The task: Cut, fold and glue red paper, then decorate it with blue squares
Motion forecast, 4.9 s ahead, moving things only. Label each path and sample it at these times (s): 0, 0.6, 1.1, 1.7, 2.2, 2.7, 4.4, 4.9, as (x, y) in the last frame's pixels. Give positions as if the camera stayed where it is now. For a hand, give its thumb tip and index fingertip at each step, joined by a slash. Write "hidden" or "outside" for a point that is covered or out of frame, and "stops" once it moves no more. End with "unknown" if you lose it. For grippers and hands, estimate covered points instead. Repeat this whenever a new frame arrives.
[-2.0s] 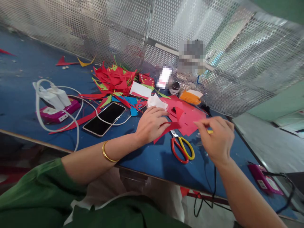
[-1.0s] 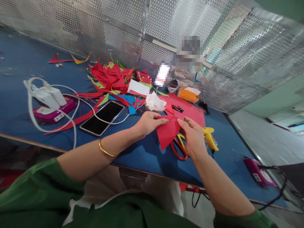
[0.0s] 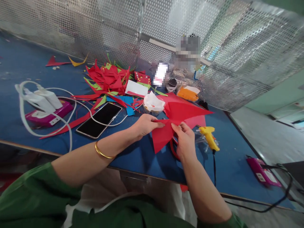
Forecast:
folded red paper cutout: (171, 123) (170, 128) (167, 130) (158, 129) (166, 128) (166, 133) (181, 129) (169, 129)
yellow hot glue gun: (209, 136) (209, 136) (209, 136) (209, 136) (209, 136) (209, 133) hidden (195, 124)
left hand: (167, 126)/(164, 127) (169, 128)/(163, 130) (170, 125)/(166, 123) (169, 121)/(166, 121) (162, 125)/(163, 126) (165, 131)/(165, 132) (163, 110)/(155, 121) (171, 123)/(170, 119)
right hand: (172, 123)/(173, 123) (178, 123)/(179, 123) (177, 124)/(177, 122) (168, 127)/(172, 121) (189, 128)/(190, 125) (203, 137)/(211, 139) unknown

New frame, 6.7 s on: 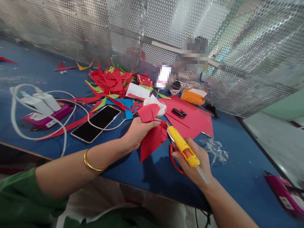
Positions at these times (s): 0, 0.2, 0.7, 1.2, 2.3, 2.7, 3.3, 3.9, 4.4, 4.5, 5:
yellow hot glue gun: (182, 146) (182, 145) (183, 145) (183, 145) (184, 144) (183, 145) (183, 145) (208, 131) (218, 144) (219, 146) (221, 151)
right hand: (172, 150)/(179, 148) (172, 149)/(180, 150) (172, 149)/(183, 152) (172, 148)/(185, 154) (173, 147)/(186, 154) (172, 149)/(186, 155) (171, 149)/(186, 156) (198, 135)/(202, 134) (218, 150)/(220, 147) (218, 151)/(222, 147) (168, 133)/(167, 123)

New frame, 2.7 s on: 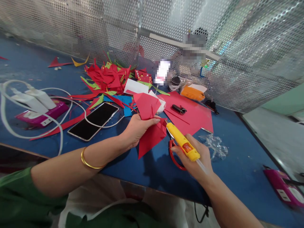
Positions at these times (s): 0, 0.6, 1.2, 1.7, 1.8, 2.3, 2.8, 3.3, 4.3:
folded red paper cutout: (151, 127) (150, 127) (150, 124) (151, 122) (150, 123) (155, 127) (155, 125) (156, 129) (156, 130)
yellow hot glue gun: (182, 141) (182, 142) (208, 126) (217, 139) (218, 141) (221, 146) stops
left hand: (162, 119)/(160, 117) (161, 117)/(158, 116) (162, 117)/(157, 114) (162, 117)/(159, 112) (162, 118)/(159, 113) (161, 121)/(162, 117) (159, 120)/(161, 121) (166, 128)/(163, 125) (166, 132)/(161, 127)
right hand: (171, 145)/(186, 151) (170, 145)/(186, 152) (197, 131)/(201, 130) (217, 146)/(219, 142) (217, 147)/(221, 142) (167, 129)/(166, 120) (173, 132)/(166, 128) (168, 130)/(168, 130) (160, 139)/(164, 135)

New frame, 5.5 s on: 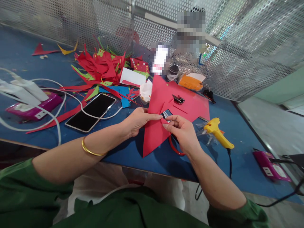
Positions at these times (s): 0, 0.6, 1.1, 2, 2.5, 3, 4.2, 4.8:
folded red paper cutout: (156, 118) (156, 117) (155, 118) (154, 120) (160, 124) (157, 126) (159, 123) (150, 106)
scissors with red and yellow handles: (174, 139) (174, 139) (174, 139) (174, 139) (174, 139) (174, 139) (174, 139) (175, 131)
left hand: (167, 117)/(163, 116) (164, 116)/(161, 116) (164, 115)/(161, 116) (164, 115)/(161, 115) (168, 124)/(166, 122) (170, 125)/(166, 125) (165, 114)/(160, 117) (151, 97)/(148, 98)
right hand: (163, 125)/(166, 120) (158, 127)/(162, 122) (160, 127)/(163, 123) (165, 121)/(164, 121) (171, 114)/(172, 113) (172, 114)/(174, 112) (179, 111)/(177, 110) (181, 141)/(178, 135)

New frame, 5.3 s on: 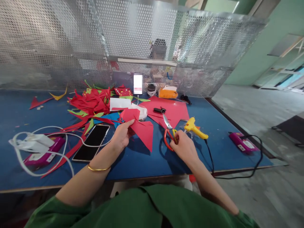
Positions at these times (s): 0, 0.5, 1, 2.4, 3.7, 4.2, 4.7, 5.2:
folded red paper cutout: (139, 125) (141, 127) (144, 145) (148, 147) (147, 151) stops
left hand: (134, 120)/(134, 120) (136, 121)/(137, 122) (148, 160)/(150, 159) (150, 156)/(149, 153) (148, 158)/(148, 158) (146, 154)/(147, 156) stops
right hand: (174, 140)/(174, 138) (159, 141)/(161, 136) (161, 149)/(151, 145) (171, 140)/(172, 136) (152, 155)/(151, 157) (152, 153)/(152, 156) (153, 152)/(154, 155) (154, 152)/(155, 155)

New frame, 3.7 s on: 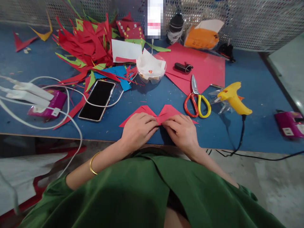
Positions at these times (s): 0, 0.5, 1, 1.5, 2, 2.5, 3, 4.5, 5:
left hand: (158, 127)/(158, 125) (156, 122)/(157, 124) (158, 120)/(155, 124) (158, 120)/(155, 124) (158, 123)/(156, 125) (156, 122)/(155, 125) (159, 126)/(160, 124) (170, 143)/(170, 123) (170, 145)/(170, 124)
right hand: (164, 124)/(161, 125) (163, 121)/(163, 124) (165, 121)/(165, 124) (166, 120)/(167, 124) (163, 123)/(163, 126) (163, 123)/(164, 125) (164, 122)/(166, 125) (182, 121)/(184, 125) (187, 122)/(185, 124)

